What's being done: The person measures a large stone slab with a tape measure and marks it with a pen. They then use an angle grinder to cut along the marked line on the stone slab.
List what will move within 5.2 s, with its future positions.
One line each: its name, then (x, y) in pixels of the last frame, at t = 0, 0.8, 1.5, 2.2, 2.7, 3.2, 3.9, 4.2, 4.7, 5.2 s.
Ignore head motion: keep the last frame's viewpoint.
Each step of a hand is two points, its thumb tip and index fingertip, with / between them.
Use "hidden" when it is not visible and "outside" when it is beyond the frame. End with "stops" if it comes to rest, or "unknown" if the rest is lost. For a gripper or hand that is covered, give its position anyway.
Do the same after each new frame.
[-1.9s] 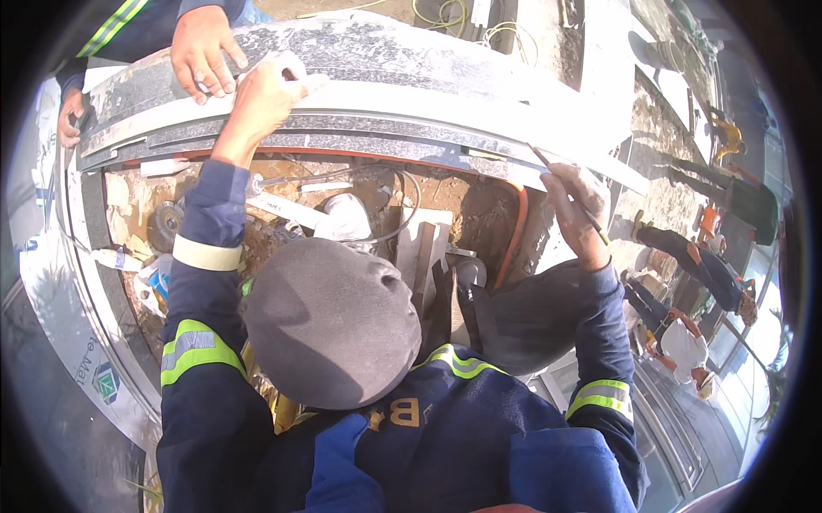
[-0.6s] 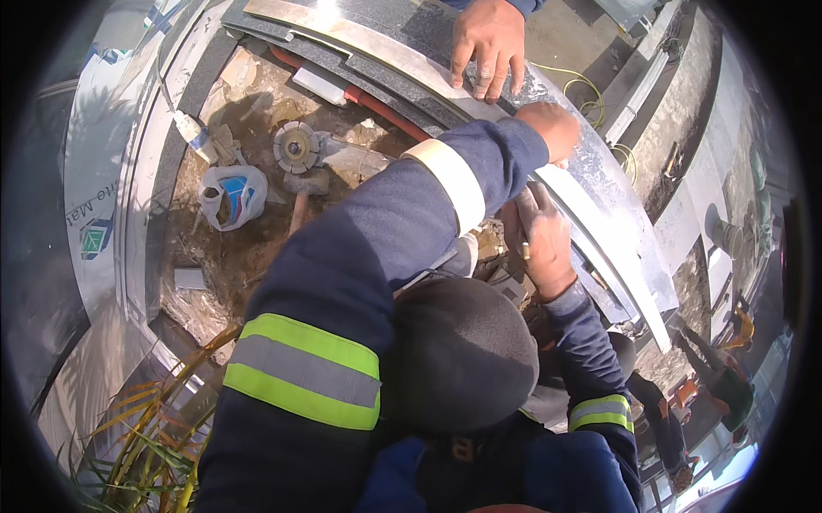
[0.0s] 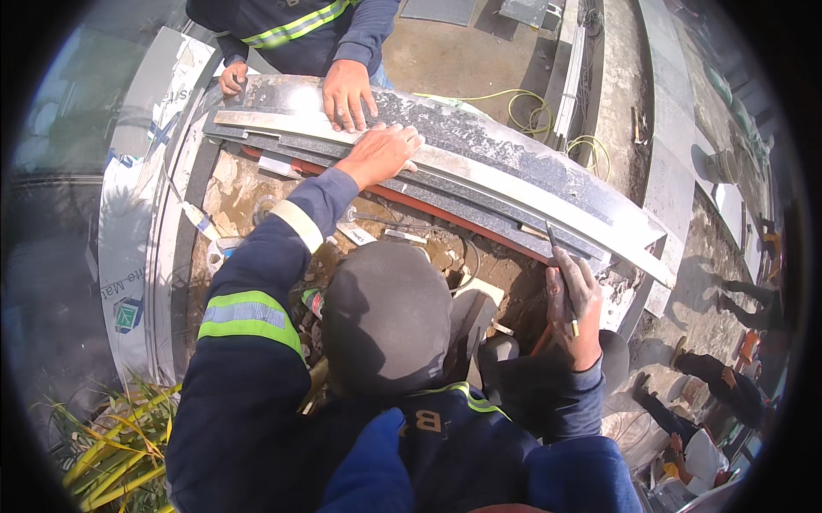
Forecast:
thin marking pen: (563, 280) (597, 283) (541, 219) (484, 227) (492, 221) (482, 219) (441, 209) (411, 211) (226, 216) (208, 200)
long pale straightedge: (443, 162) (434, 95) (387, 72) (387, 72) (387, 72) (387, 72) (387, 72) (387, 72) hidden hidden
dark tape measure: hidden (367, 267) (367, 267) (367, 267) (369, 265) (379, 271) (481, 233) (440, 225) (243, 228) (211, 220)
left hand: (414, 169)/(419, 143) (414, 99)/(414, 86) (422, 213)/(418, 194) (430, 262)/(428, 250) (379, 269)/(357, 250) (386, 278)/(364, 262) (464, 211)/(475, 228) (431, 225)/(434, 219) (233, 208)/(243, 204) (204, 194)/(211, 202)
right hand: (555, 273)/(558, 248) (593, 272)/(594, 254) (533, 217)/(529, 204) (486, 226)/(488, 221) (501, 230)/(496, 215) (483, 229)/(477, 213) (478, 231)/(468, 210) (448, 237)/(443, 216) (466, 233)/(463, 208) (486, 244)/(484, 221)

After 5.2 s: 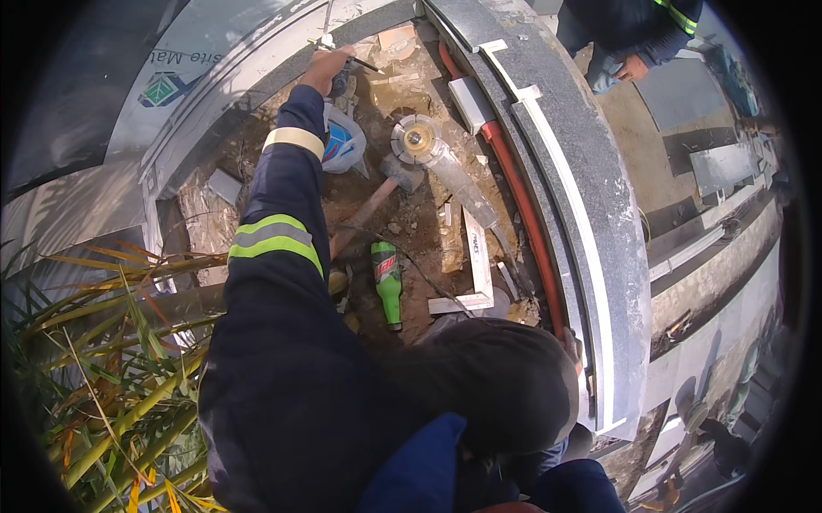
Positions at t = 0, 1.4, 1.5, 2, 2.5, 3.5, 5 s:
dark tape measure: (339, 82) (375, 76) stops
gray angle grinder: (451, 173) (456, 193) (476, 204) (545, 201) (505, 210) (497, 233) (557, 231)
left hand: (357, 51)/(354, 64) (482, 197)/(462, 190) (505, 218)/(487, 204) (522, 180)/(553, 175) (445, 170)/(494, 164) (457, 191)/(489, 178) (471, 141)/(489, 144)
right hand: (551, 347)/(566, 330) (554, 361)/(579, 339) (534, 343)/(567, 307) (534, 294)/(528, 261) (511, 283)/(550, 250) (500, 297)/(531, 281) (536, 302)/(554, 285)

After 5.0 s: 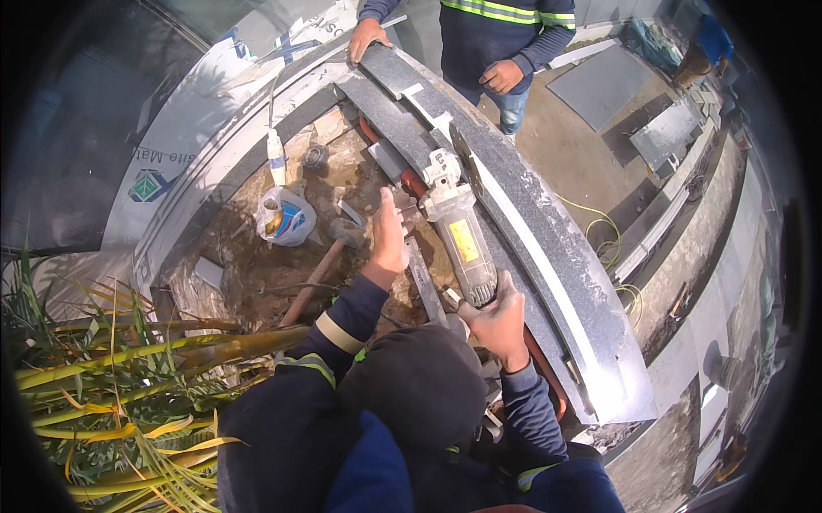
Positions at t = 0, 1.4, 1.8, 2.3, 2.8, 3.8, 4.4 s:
gray angle grinder: (459, 228) (608, 211) (608, 212) (618, 215) (623, 215) (618, 213) (606, 212)
small stone chip: hidden (393, 220) (394, 229) (399, 233) (385, 207) (383, 129) (397, 138)
left hand: (379, 185)/(401, 186) (398, 232)/(393, 224) (401, 235)/(399, 228) (407, 236)/(404, 226) (393, 211)/(392, 203) (381, 144)/(388, 131) (387, 139)/(402, 135)
right hand: (467, 299)/(482, 280) (564, 283)/(578, 266) (564, 283)/(574, 270) (568, 287)/(581, 274) (571, 286)/(583, 271) (566, 289)/(580, 270) (563, 283)/(574, 270)

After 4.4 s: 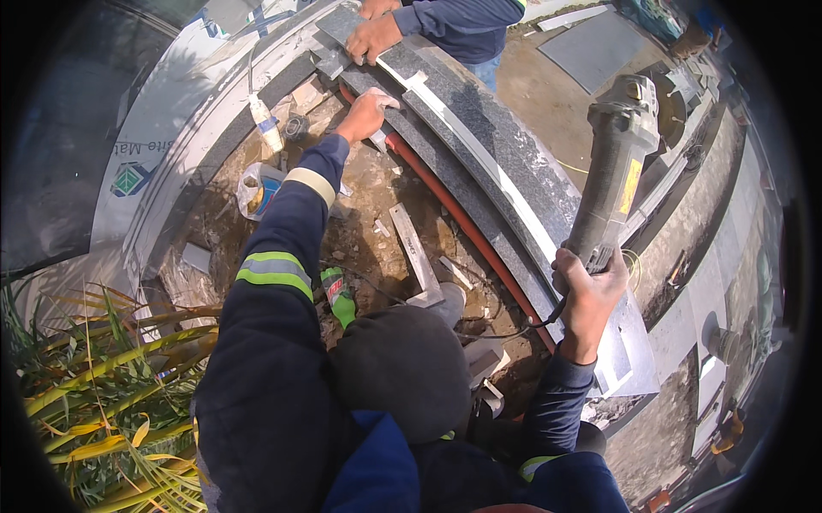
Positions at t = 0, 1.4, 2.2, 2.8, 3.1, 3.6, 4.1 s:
gray angle grinder: (614, 177) (414, 173) (418, 128) (417, 131) (420, 135) stops
left hand: (374, 102)/(390, 98) (360, 142)/(412, 135) (416, 105)/(427, 111) (408, 112)/(419, 119) (411, 115)/(424, 120) (415, 116)/(429, 124) (418, 118)/(431, 127)
right hand: (567, 253)/(579, 239) (443, 249)/(464, 221) (445, 191)/(451, 129) (443, 191)/(444, 128) (450, 196)/(449, 132) (450, 196)/(452, 134) (451, 199)/(454, 138)

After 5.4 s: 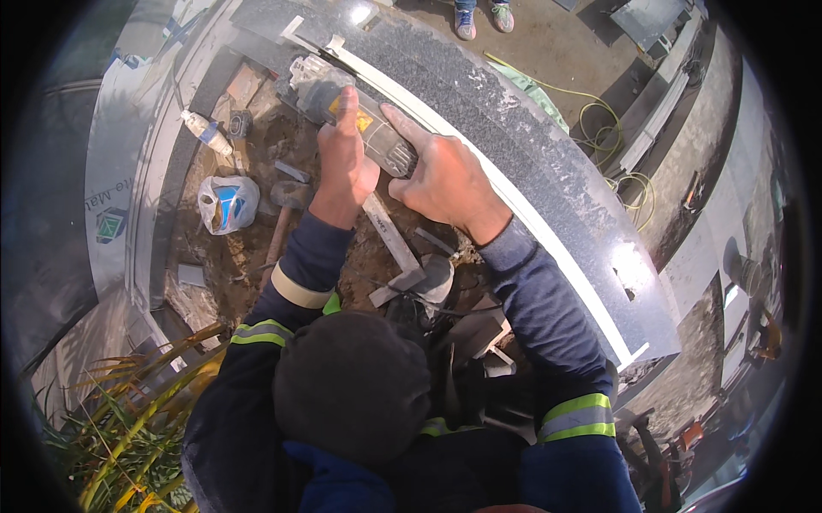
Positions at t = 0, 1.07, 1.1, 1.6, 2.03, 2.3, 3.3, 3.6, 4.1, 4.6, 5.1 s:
gray angle grinder: (355, 114) (366, 129) (368, 129) (360, 117) (356, 112) (366, 125) (375, 120) (370, 114) (360, 110) (368, 123) (359, 115)
left hand: (346, 89)/(364, 90) (356, 103)/(375, 104) (356, 103)/(376, 104) (349, 93)/(366, 95) (346, 89)/(364, 92) (362, 100)/(377, 102) (396, 114)/(406, 116) (389, 110)/(394, 115) (384, 105)/(384, 105) (391, 120)/(386, 112) (375, 111)/(383, 107)
right hand: (404, 183)/(389, 107) (419, 206)/(404, 126) (420, 206)/(404, 126) (408, 187)/(395, 109) (405, 181)/(390, 107) (422, 202)/(404, 122) (425, 196)/(420, 120) (416, 192)/(414, 114) (408, 187)/(403, 111) (421, 205)/(415, 124) (412, 196)/(406, 118)

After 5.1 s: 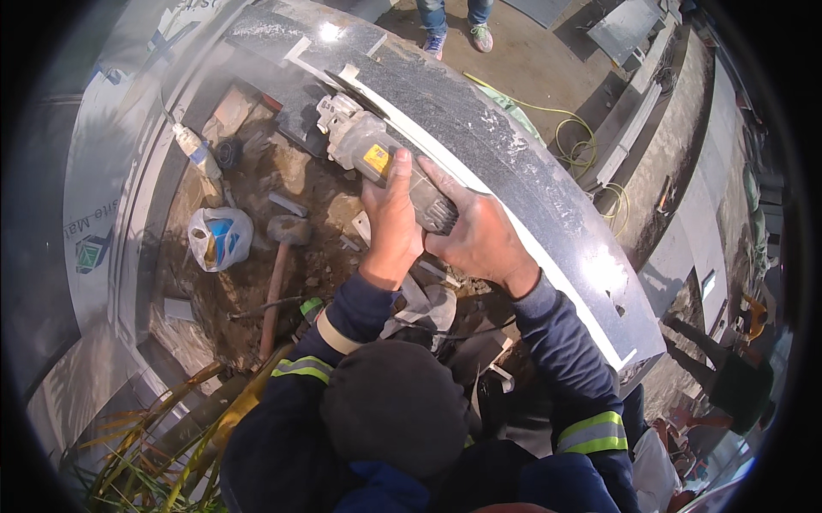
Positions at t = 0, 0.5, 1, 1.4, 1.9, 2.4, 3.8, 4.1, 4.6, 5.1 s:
gray angle grinder: (378, 155) (376, 153) (375, 152) (374, 152) (379, 155) (383, 161) (382, 157) (390, 166) (381, 158) (394, 173)
left hand: (396, 153)/(396, 145) (395, 150)/(391, 141) (395, 150)/(390, 140) (395, 149)/(391, 141) (398, 151)/(396, 142) (403, 159)/(402, 149) (403, 152)/(397, 146) (411, 163)/(407, 153) (396, 153)/(401, 148) (416, 171)/(406, 158)
right hand: (432, 239)/(427, 162) (431, 233)/(424, 155) (432, 231)/(422, 153) (434, 232)/(424, 153) (440, 236)/(427, 157) (443, 242)/(434, 164) (441, 238)/(432, 160) (451, 246)/(440, 167) (437, 237)/(431, 161) (448, 258)/(446, 181)

